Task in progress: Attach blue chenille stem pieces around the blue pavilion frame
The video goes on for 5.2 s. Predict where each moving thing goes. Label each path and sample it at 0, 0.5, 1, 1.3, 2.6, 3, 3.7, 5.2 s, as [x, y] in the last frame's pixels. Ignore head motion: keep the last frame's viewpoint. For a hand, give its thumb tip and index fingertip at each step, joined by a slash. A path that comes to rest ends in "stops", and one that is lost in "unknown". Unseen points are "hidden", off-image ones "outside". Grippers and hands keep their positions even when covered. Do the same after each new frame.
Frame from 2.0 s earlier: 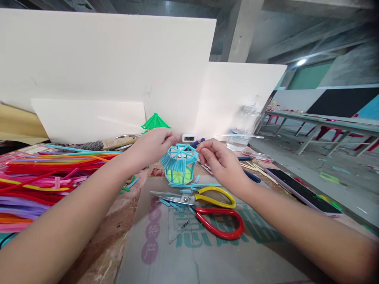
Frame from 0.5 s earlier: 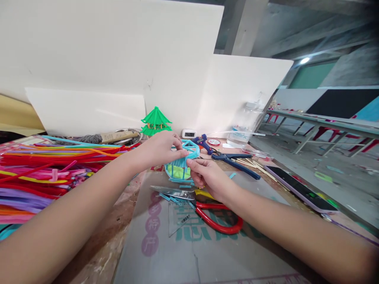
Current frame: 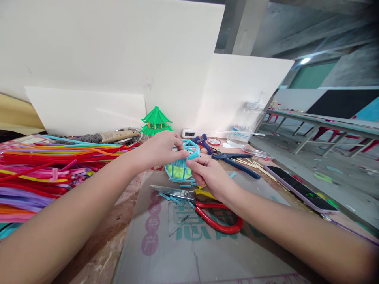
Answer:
left hand: [191, 153]/[181, 158] [188, 156]/[183, 157] [189, 158]/[182, 157] [189, 157]/[181, 157] [169, 109]/[172, 118] [168, 131]/[165, 140] [168, 143]/[168, 142] [182, 156]/[178, 159]
right hand: [185, 161]/[193, 171] [189, 161]/[193, 172] [186, 164]/[191, 173] [187, 162]/[192, 175] [187, 164]/[186, 172] [187, 164]/[186, 172] [186, 165]/[186, 171] [185, 163]/[185, 175]

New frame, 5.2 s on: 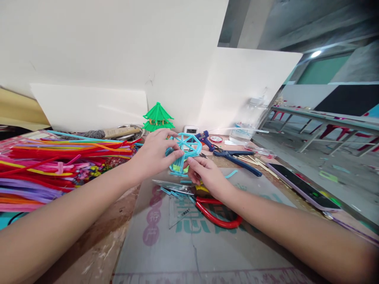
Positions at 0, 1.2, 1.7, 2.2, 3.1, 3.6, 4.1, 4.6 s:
blue chenille pavilion frame: [183, 154] [176, 160] stops
right hand: [186, 159]/[186, 171] [185, 169]/[186, 167] [187, 164]/[193, 175] [183, 175]/[185, 164] [185, 171]/[188, 170] [185, 169]/[186, 169] [190, 156]/[190, 167] [181, 161]/[189, 171]

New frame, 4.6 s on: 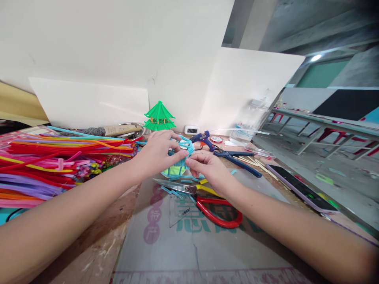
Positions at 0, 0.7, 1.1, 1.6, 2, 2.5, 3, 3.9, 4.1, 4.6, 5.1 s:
short blue chenille piece: hidden hidden hidden hidden [200, 177] [192, 160] [183, 162] [187, 159] [189, 156] [186, 159] [189, 150]
left hand: [188, 153]/[182, 157] [188, 153]/[183, 157] [187, 152]/[181, 157] [188, 152]/[181, 157] [186, 151]/[181, 155] [179, 143]/[175, 147] [184, 150]/[178, 155] [188, 155]/[181, 159] [187, 154]/[180, 158] [186, 153]/[180, 158] [185, 150]/[178, 155]
right hand: [184, 160]/[191, 170] [185, 160]/[191, 172] [192, 160]/[193, 161] [188, 170]/[188, 168] [189, 174]/[188, 176] [188, 161]/[190, 167] [184, 164]/[182, 167] [184, 162]/[189, 174] [188, 158]/[190, 173] [183, 164]/[187, 173] [190, 155]/[191, 160]

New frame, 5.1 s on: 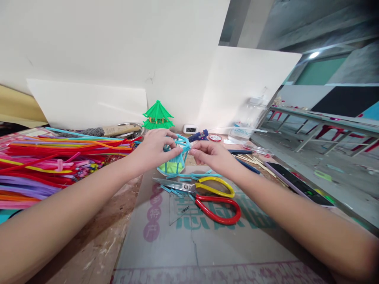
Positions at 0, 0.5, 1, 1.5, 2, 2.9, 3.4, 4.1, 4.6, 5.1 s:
blue chenille pavilion frame: [175, 156] [175, 156] [172, 156] [168, 158] [168, 159] [167, 158] [175, 154] stops
small pink thread snips: [204, 155] [205, 156] [214, 144] [192, 151] [191, 151] [190, 151] [199, 143] [204, 136] [204, 150] [203, 153]
left hand: [183, 149]/[177, 154] [183, 150]/[176, 155] [180, 147]/[177, 153] [179, 149]/[172, 155] [178, 148]/[173, 154] [179, 148]/[173, 154] [175, 142]/[174, 145] [178, 129]/[169, 145] [161, 136]/[151, 145] [166, 166]/[163, 167]
right hand: [189, 153]/[190, 158] [206, 161]/[204, 157] [216, 142]/[213, 144] [201, 156]/[190, 146] [205, 158]/[194, 148] [203, 160]/[194, 152] [208, 143]/[201, 135] [209, 138]/[203, 127] [207, 154]/[206, 151] [204, 155]/[203, 152]

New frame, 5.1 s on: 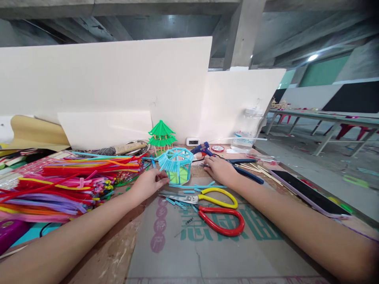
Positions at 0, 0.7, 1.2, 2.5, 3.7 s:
left hand: [170, 179]/[168, 180] [173, 183]/[173, 184] [173, 183]/[172, 185] [175, 186]/[179, 185] [160, 168]/[161, 163]
right hand: [206, 166]/[205, 163] [188, 179]/[187, 175] [188, 180]/[187, 176] [189, 171]/[189, 172] [192, 170]/[196, 177]

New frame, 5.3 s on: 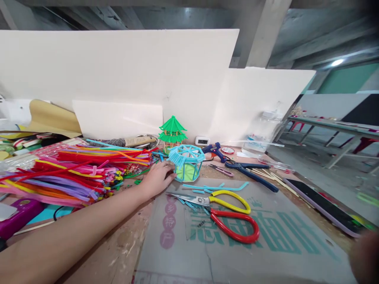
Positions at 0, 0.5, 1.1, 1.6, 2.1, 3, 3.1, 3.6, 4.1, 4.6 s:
red and yellow scissors: [218, 208] [218, 208] [218, 208] [218, 208] [218, 208] [218, 208] [218, 208] [219, 209] [224, 181] [233, 172]
left hand: [176, 174]/[176, 172] [178, 177]/[176, 173] [178, 178]/[173, 177] [181, 182]/[184, 181] [180, 177]/[174, 178] [175, 172]/[170, 177] stops

